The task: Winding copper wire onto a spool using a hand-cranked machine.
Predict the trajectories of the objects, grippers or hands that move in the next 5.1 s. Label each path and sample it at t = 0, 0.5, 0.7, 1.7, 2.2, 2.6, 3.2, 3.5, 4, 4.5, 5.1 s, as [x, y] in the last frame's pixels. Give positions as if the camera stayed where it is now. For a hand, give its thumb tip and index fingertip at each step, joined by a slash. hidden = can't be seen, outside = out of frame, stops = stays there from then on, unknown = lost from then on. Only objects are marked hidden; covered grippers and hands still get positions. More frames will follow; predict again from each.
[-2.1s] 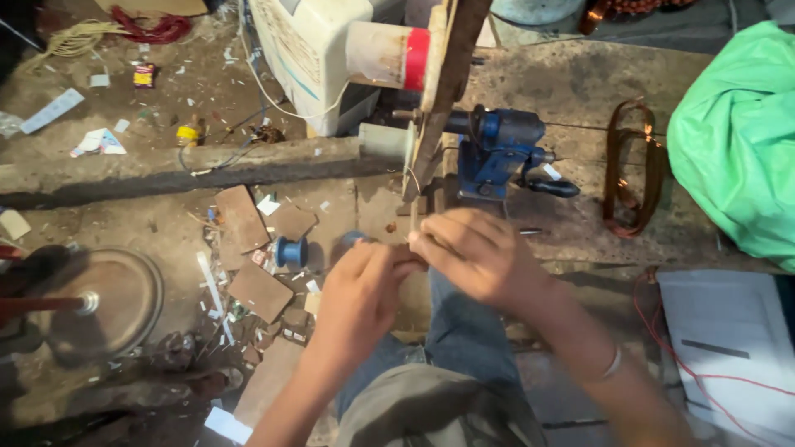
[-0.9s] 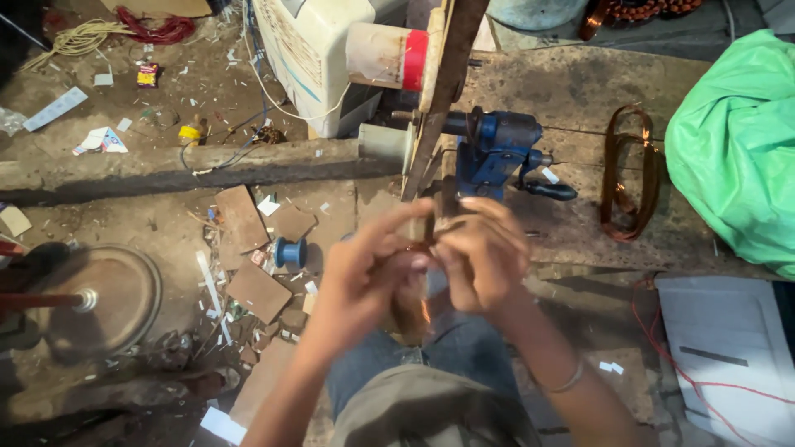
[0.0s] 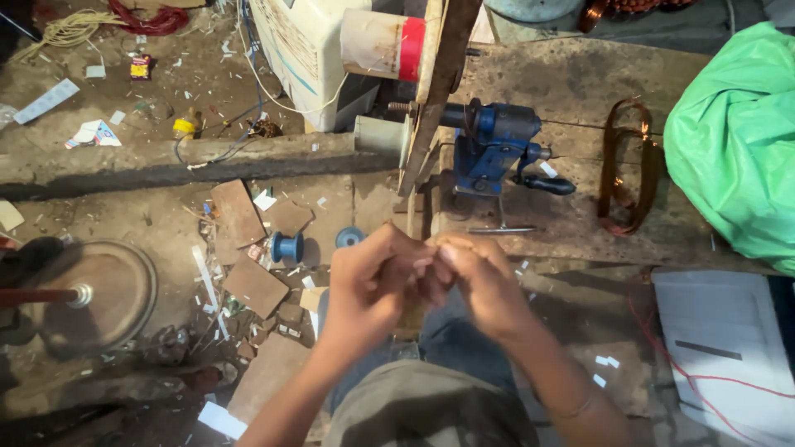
copper wire coil: [416, 288] [432, 265] [619, 242] [622, 176] stops
copper wire coil: hidden hidden hidden hidden [391, 97] [390, 122] [394, 115] [396, 111] stops
winding machine crank handle: [549, 184] [549, 184] [549, 184] [541, 213] [550, 227] [583, 182] [554, 108] [537, 164] [549, 229] [596, 107] [527, 190]
wooden winding frame with two spools: [417, 87] [417, 87] [417, 87] [419, 116] [398, 126] [393, 133] [414, 111] [414, 124] [410, 113] [411, 123] [413, 129]
left hand: [411, 259]/[421, 256] [324, 200]/[337, 170] [358, 196]/[355, 158] [380, 263]/[389, 280] [380, 273]/[384, 284] [379, 275]/[385, 288] stops
right hand: [446, 256]/[439, 269] [533, 294]/[519, 285] [672, 249]/[668, 241] [524, 214]/[529, 202] [558, 238]/[558, 214] [592, 169]/[592, 150] [563, 95]/[557, 75] [513, 157]/[528, 150] [547, 233]/[555, 219] [592, 90]/[599, 68] [508, 196]/[525, 191]

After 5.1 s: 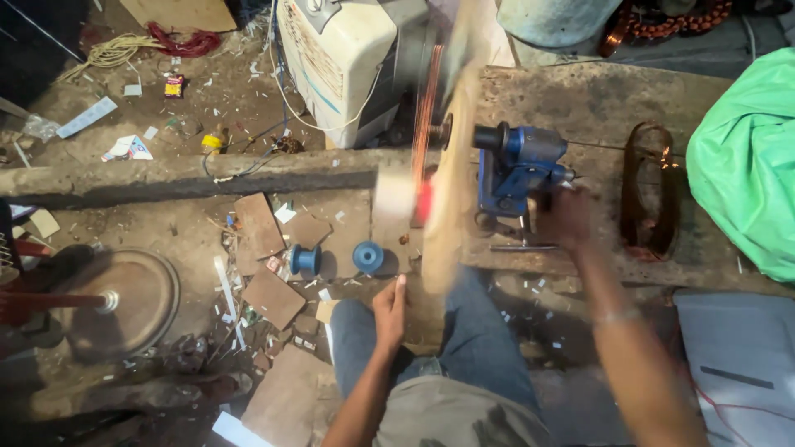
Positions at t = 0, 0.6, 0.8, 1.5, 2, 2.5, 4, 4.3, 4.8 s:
winding machine crank handle: [553, 201] [632, 180] [635, 114] [556, 221] [642, 150] [570, 168] [578, 203] [583, 229] [604, 215]
wooden winding frame with two spools: [445, 139] [449, 141] [450, 136] [449, 128] [449, 122] [450, 124] [451, 155] [445, 146] [445, 128]
right hand: [531, 206]/[548, 202] [618, 168]/[616, 162] [613, 110]/[617, 102] [549, 230]/[556, 218] [632, 157]/[621, 143] [546, 163]/[555, 155] outside [614, 199]/[618, 209] [619, 186]/[627, 224]

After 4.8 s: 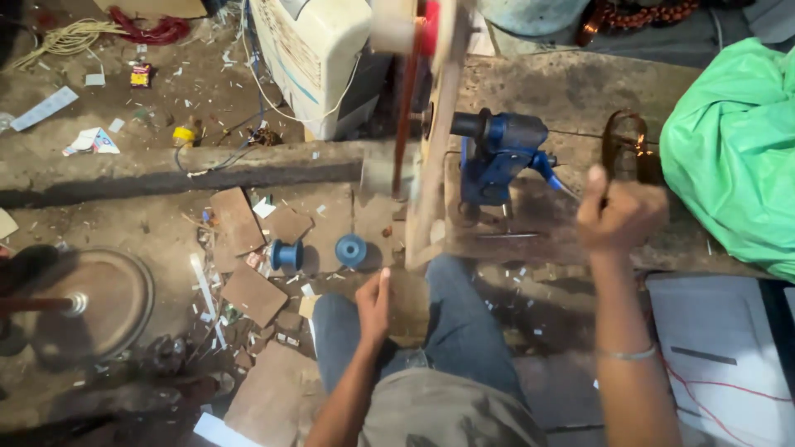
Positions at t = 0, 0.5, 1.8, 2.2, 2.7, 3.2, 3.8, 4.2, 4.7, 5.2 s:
copper wire coil: [405, 112] [408, 114] [410, 114] [417, 107] [415, 128] [412, 113] [418, 100] [406, 109] [419, 92] [412, 92]
winding machine crank handle: [581, 201] [590, 103] [593, 174] [574, 100] [535, 193] [588, 185] [552, 138] [541, 211] [601, 114] [544, 167]
wooden winding frame with two spools: [425, 118] [426, 125] [426, 141] [437, 121] [428, 139] [430, 123] [431, 111] [425, 117] [429, 101] [428, 106]
right hand: [595, 172]/[603, 209] [627, 48]/[614, 73] [632, 133]/[613, 157] [601, 56]/[592, 71] [533, 183]/[539, 191] [627, 147]/[603, 167] [549, 109]/[552, 115] [543, 202]/[546, 201] [652, 70]/[626, 84] [535, 171]/[547, 154]

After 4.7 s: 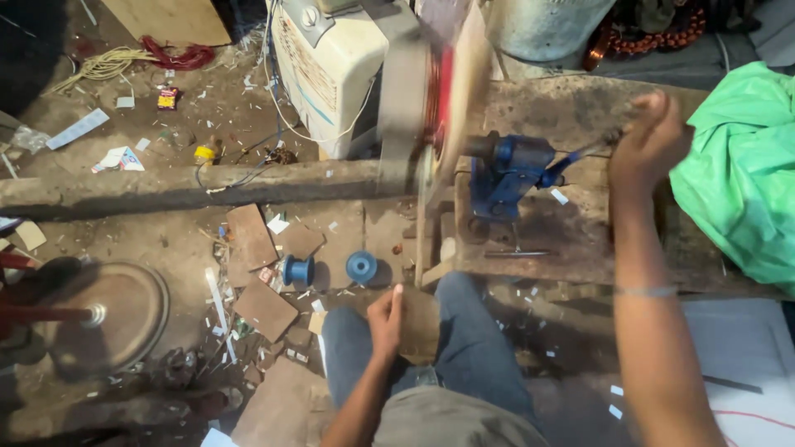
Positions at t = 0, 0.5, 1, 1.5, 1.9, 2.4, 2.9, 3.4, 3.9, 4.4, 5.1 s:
copper wire coil: [432, 112] [426, 112] [418, 122] [418, 130] [430, 120] [423, 128] [419, 128] [421, 127] [424, 134] [429, 144] [423, 121]
winding machine crank handle: [612, 137] [556, 186] [594, 215] [568, 130] [551, 224] [615, 155] [557, 179] [589, 226] [583, 118] [552, 225] [579, 115]
wooden winding frame with two spools: [442, 122] [441, 125] [436, 141] [437, 150] [444, 138] [444, 138] [437, 144] [440, 152] [442, 152] [444, 153] [443, 135]
right hand: [663, 94]/[637, 108] [547, 190]/[559, 174] [624, 184]/[615, 185] [578, 110]/[571, 113] [550, 220]/[552, 216] [653, 107]/[637, 126] [547, 172]/[549, 166] [612, 205]/[610, 211] [601, 97]/[589, 108] [554, 232]/[562, 230] [598, 91]/[586, 104]

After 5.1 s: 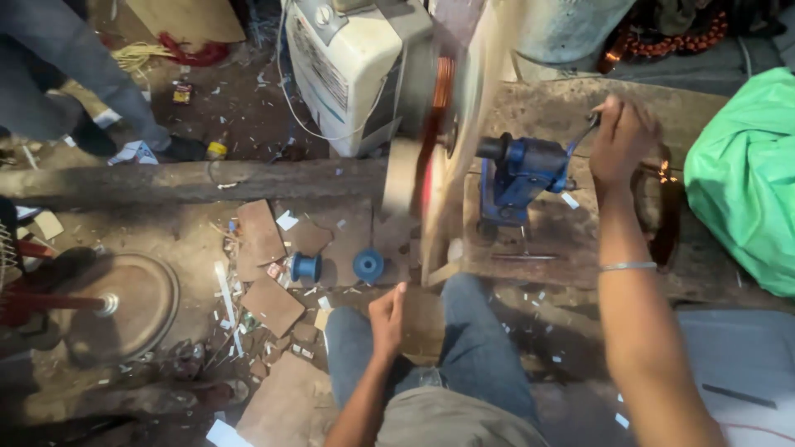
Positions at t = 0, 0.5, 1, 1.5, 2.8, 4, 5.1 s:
copper wire coil: [435, 122] [435, 130] [443, 126] [439, 128] hidden [421, 152] [421, 130]
winding machine crank handle: [594, 120] [565, 204] [580, 194] hidden hidden [575, 215] [575, 215]
left hand: [402, 285]/[400, 302] [409, 267]/[404, 285] [388, 188]/[368, 143] [449, 128]/[450, 106] [398, 109]/[407, 80] [436, 171]/[399, 196] [393, 159]/[387, 159]
right hand: [614, 97]/[601, 110] [553, 197]/[560, 198] [559, 173]/[567, 150] [476, 134]/[463, 102] [411, 96]/[407, 76] [545, 354]/[523, 349] [504, 135]/[510, 135]

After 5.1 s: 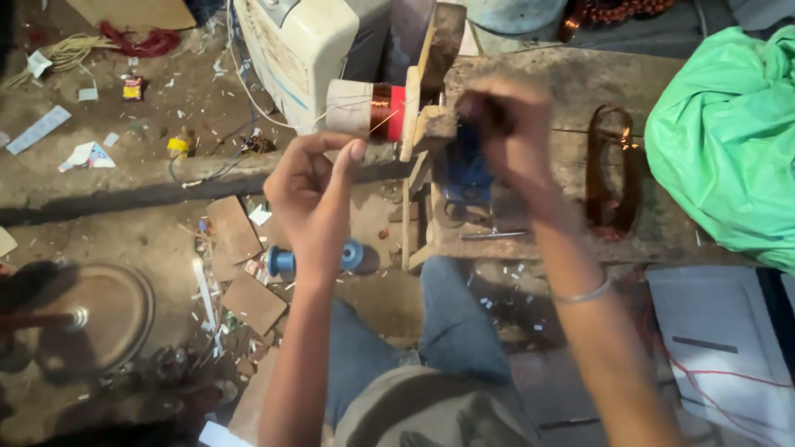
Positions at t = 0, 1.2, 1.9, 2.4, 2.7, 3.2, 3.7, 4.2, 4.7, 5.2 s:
copper wire coil: [380, 112] [369, 91] [346, 101] [317, 190] [386, 255] [414, 238] [411, 278] [410, 270] [405, 280] [404, 285]
left hand: [354, 144]/[347, 144] outside/[371, 49] outside/[332, 29] [260, 102]/[276, 156] [365, 191]/[369, 226] [404, 272]/[398, 266] [405, 257]/[401, 254] [399, 274]/[401, 241] [390, 275]/[397, 266] [388, 276]/[401, 263]
right hand: [467, 112]/[472, 111] [384, 149]/[364, 141] [363, 153]/[351, 145] [395, 209]/[390, 193] [400, 244]/[388, 251] [435, 261]/[413, 253] [408, 246]/[413, 252] [424, 239]/[416, 232] [412, 243]/[407, 236] [416, 267]/[409, 276]

